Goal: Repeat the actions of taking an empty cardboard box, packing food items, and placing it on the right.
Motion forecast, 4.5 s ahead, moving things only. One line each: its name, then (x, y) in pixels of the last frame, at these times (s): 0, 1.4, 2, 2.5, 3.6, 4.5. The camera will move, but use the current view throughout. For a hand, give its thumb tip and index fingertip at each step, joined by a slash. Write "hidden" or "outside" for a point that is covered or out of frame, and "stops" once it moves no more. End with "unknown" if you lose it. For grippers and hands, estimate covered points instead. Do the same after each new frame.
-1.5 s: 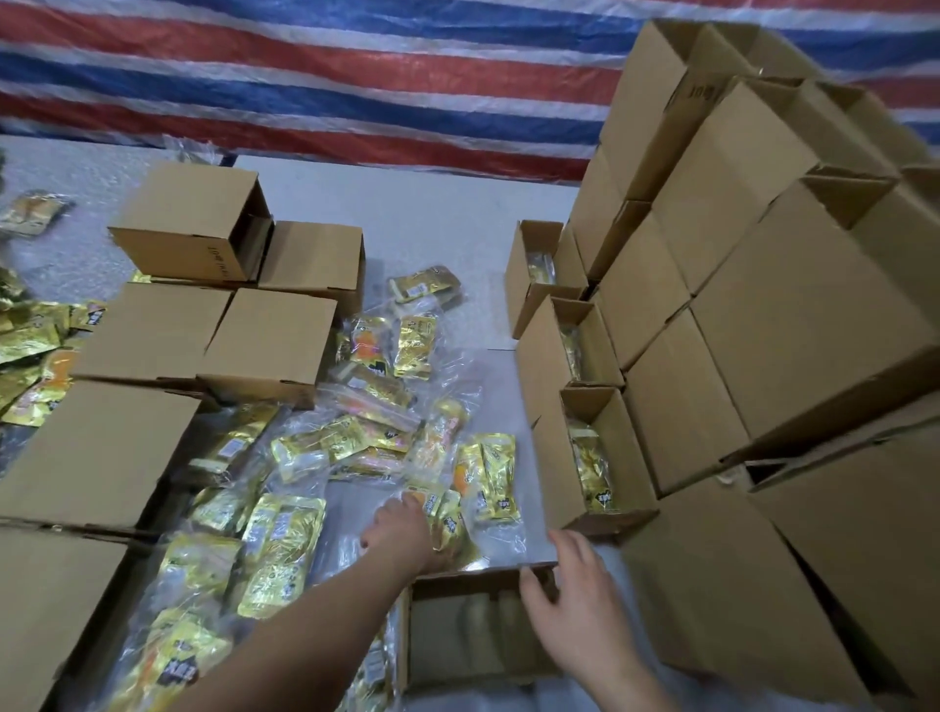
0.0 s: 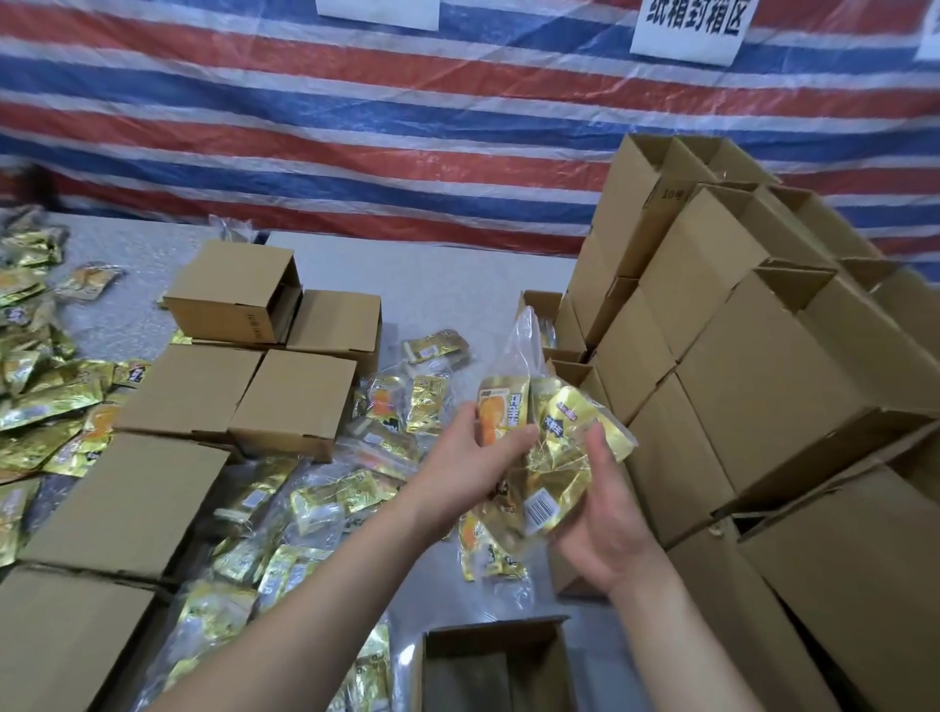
small open cardboard box: (495, 672) (481, 697) (491, 670) (489, 678) (469, 644) (455, 600)
clear bag of gold snack packets: (540, 448) (460, 628) (441, 674) (450, 665) (429, 620) (429, 620)
clear bag of gold snack packets: (372, 668) (372, 668) (372, 668) (372, 668) (372, 668) (360, 696)
left hand: (542, 426)/(512, 418) (446, 631)/(455, 623) (443, 616)/(452, 622) (445, 614)/(451, 622) (431, 573)/(437, 582) outside/(378, 681)
right hand: (580, 411)/(514, 413) (468, 655)/(456, 621) outside/(451, 649) (448, 690)/(456, 700) (489, 595)/(479, 599) (486, 557)/(478, 539)

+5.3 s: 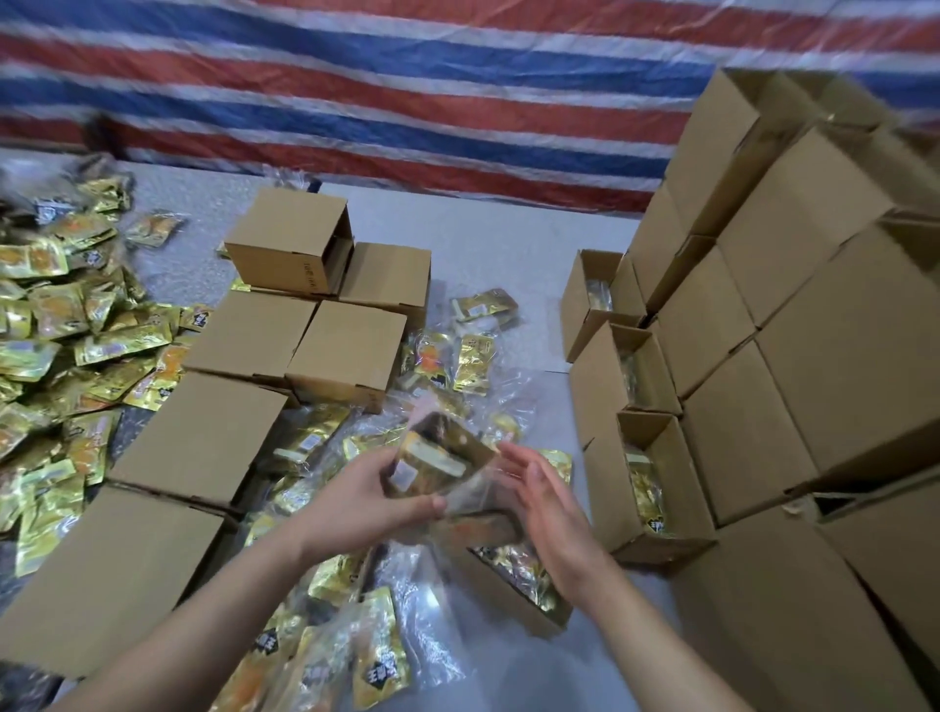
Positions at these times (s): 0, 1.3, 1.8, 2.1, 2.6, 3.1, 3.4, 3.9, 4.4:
small open cardboard box: (514, 575) (514, 575) (512, 554) (529, 555) (531, 556) (534, 555) (536, 558) stops
clear bag of gold snack packets: (441, 473) (626, 463) (488, 521) (485, 527) (491, 538) (499, 545) (499, 534) (541, 558) (686, 458)
left hand: (441, 508)/(443, 479) (507, 431)/(488, 411) (466, 493)/(474, 495) (474, 502)/(476, 503) (473, 504)/(474, 515) (470, 508)/(471, 523) (472, 511)/(472, 530) (474, 506)/(473, 524) (458, 550)/(479, 532)
right hand: (511, 464)/(487, 452) (585, 453)/(562, 435) (493, 548)/(504, 535) (467, 555)/(478, 521) (528, 562)/(519, 554) (540, 572)/(525, 558) (491, 569)/(494, 570) (574, 580)/(567, 580) (573, 537)/(565, 525)

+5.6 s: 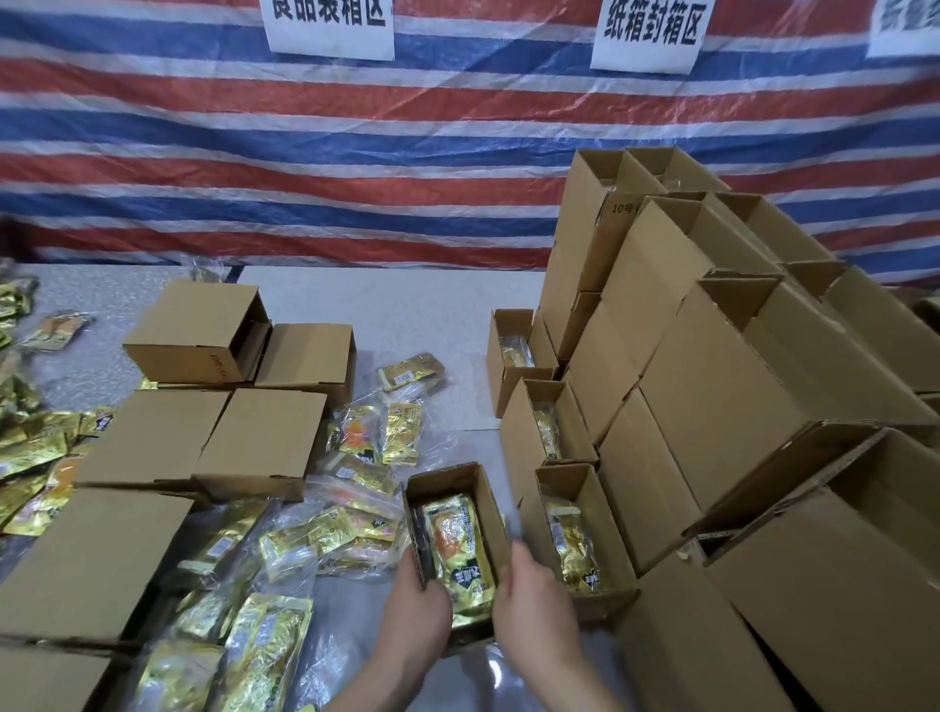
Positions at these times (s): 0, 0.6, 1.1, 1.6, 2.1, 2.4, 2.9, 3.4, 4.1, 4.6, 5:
small open cardboard box: (457, 551) (485, 595) outside (605, 673) (605, 683) (605, 660) stops
small open cardboard box: (198, 335) (198, 335) (198, 335) (198, 335) (198, 335) (198, 335) (198, 335) (194, 330) (348, 366) (429, 654) (445, 650)
left hand: (429, 586)/(436, 541) (466, 612)/(468, 569) outside/(539, 681) outside/(594, 677) (540, 647)/(531, 637) (359, 564)/(353, 548) (180, 498)/(149, 473) (245, 348)/(214, 319) (283, 322)/(311, 318) (387, 585)/(398, 588) (387, 563)/(389, 559)
right hand: (507, 564)/(500, 561) (529, 610)/(524, 603) outside (631, 707)/(658, 684) (598, 693)/(612, 648) (508, 585)/(521, 550) (367, 560)/(374, 524) (347, 380)/(354, 353) (369, 313)/(370, 292) (463, 588)/(459, 581) (489, 590)/(484, 590)

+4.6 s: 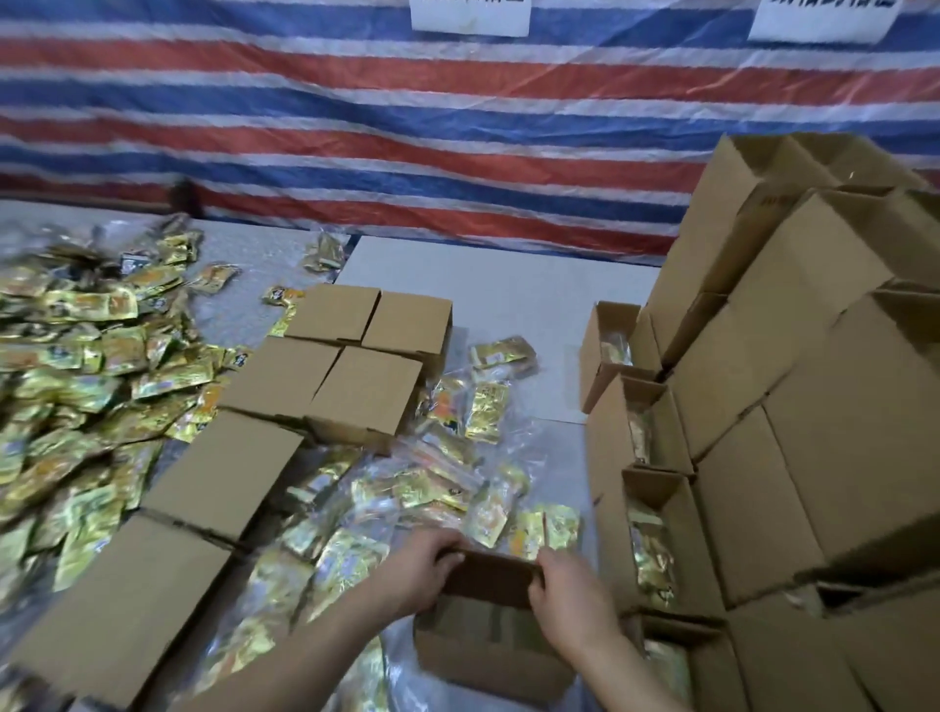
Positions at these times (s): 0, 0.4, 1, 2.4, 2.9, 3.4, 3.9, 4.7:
small open cardboard box: (492, 624) (509, 626) (506, 620) (461, 631) (476, 625) (486, 607) (478, 606) (461, 622)
clear bag of gold snack packets: (367, 675) (367, 675) outside (548, 492) (438, 581) (427, 586) (420, 590) (429, 631)
left hand: (460, 550)/(470, 555) (463, 529)/(464, 526) (368, 680)/(429, 659) (573, 488)/(567, 412) (438, 567)/(447, 565) (430, 568)/(436, 567) (434, 570)/(424, 554) outside
right hand: (533, 571)/(528, 564) (558, 580)/(552, 579) (551, 592)/(557, 589) (589, 431)/(527, 447) (456, 600)/(473, 613) (458, 601)/(457, 600) (457, 587)/(458, 611) (487, 576)/(473, 579)

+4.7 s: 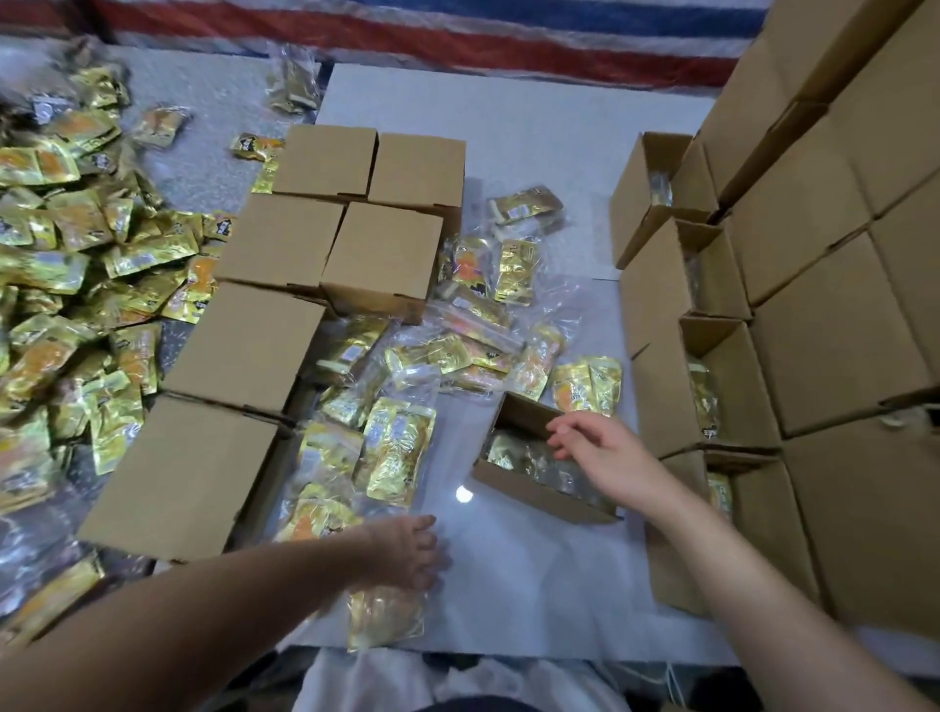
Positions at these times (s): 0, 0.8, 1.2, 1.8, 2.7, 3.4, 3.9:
clear bag of gold snack packets: (386, 599) (541, 373) (636, 298) (618, 376) (529, 462) (745, 48) (745, 48)
left hand: (395, 573)/(429, 576) (554, 373)/(533, 330) (666, 228)/(582, 208) (560, 333)/(532, 314) (512, 403)/(511, 408) (510, 401)/(510, 409) (533, 449)/(497, 425)
right hand: (556, 427)/(544, 430) (613, 336)/(542, 316) (668, 243)/(588, 246) (612, 408)/(600, 351) (525, 457)/(535, 468) (575, 428)/(565, 395) (590, 451)/(569, 419)

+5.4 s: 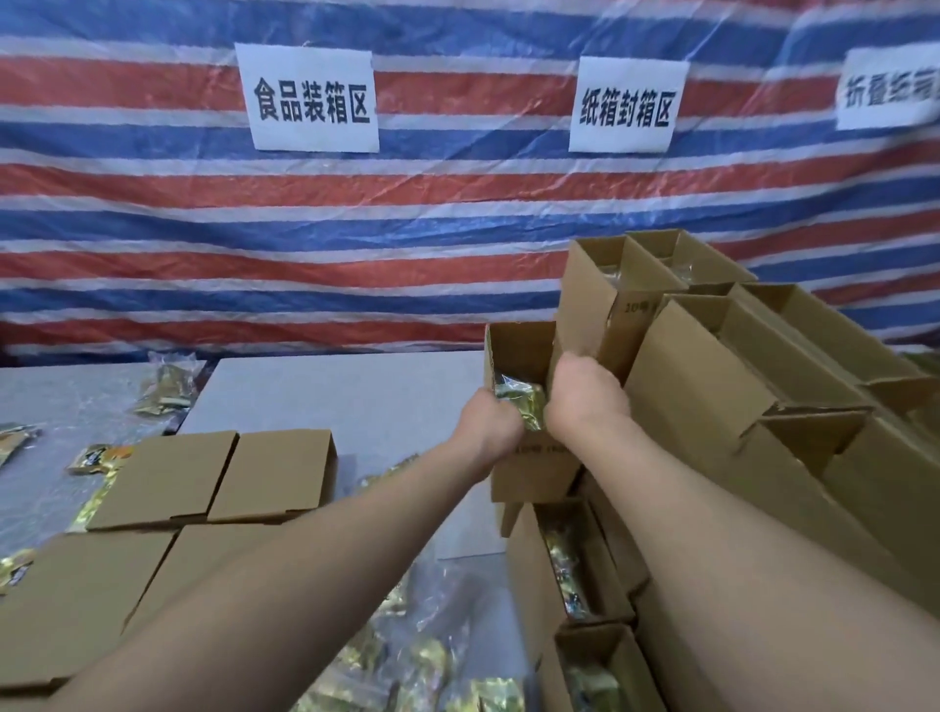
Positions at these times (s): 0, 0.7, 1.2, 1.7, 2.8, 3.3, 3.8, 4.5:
small open cardboard box: (532, 411) (537, 400) (527, 404) (536, 409) (533, 408) (579, 472) (588, 519) (565, 542)
left hand: (514, 407)/(520, 414) (526, 396)/(532, 399) (521, 399)/(527, 404) (526, 390)/(531, 402) (530, 399)/(525, 396) (559, 461)/(553, 451) (586, 498)/(558, 487) (367, 592)/(372, 577)
right hand: (562, 401)/(562, 374) (574, 382)/(563, 373) (571, 389)/(556, 383) (568, 388)/(557, 382) (569, 394)/(560, 383) (615, 429)/(602, 420) (632, 482)/(620, 472) (467, 446)/(476, 460)

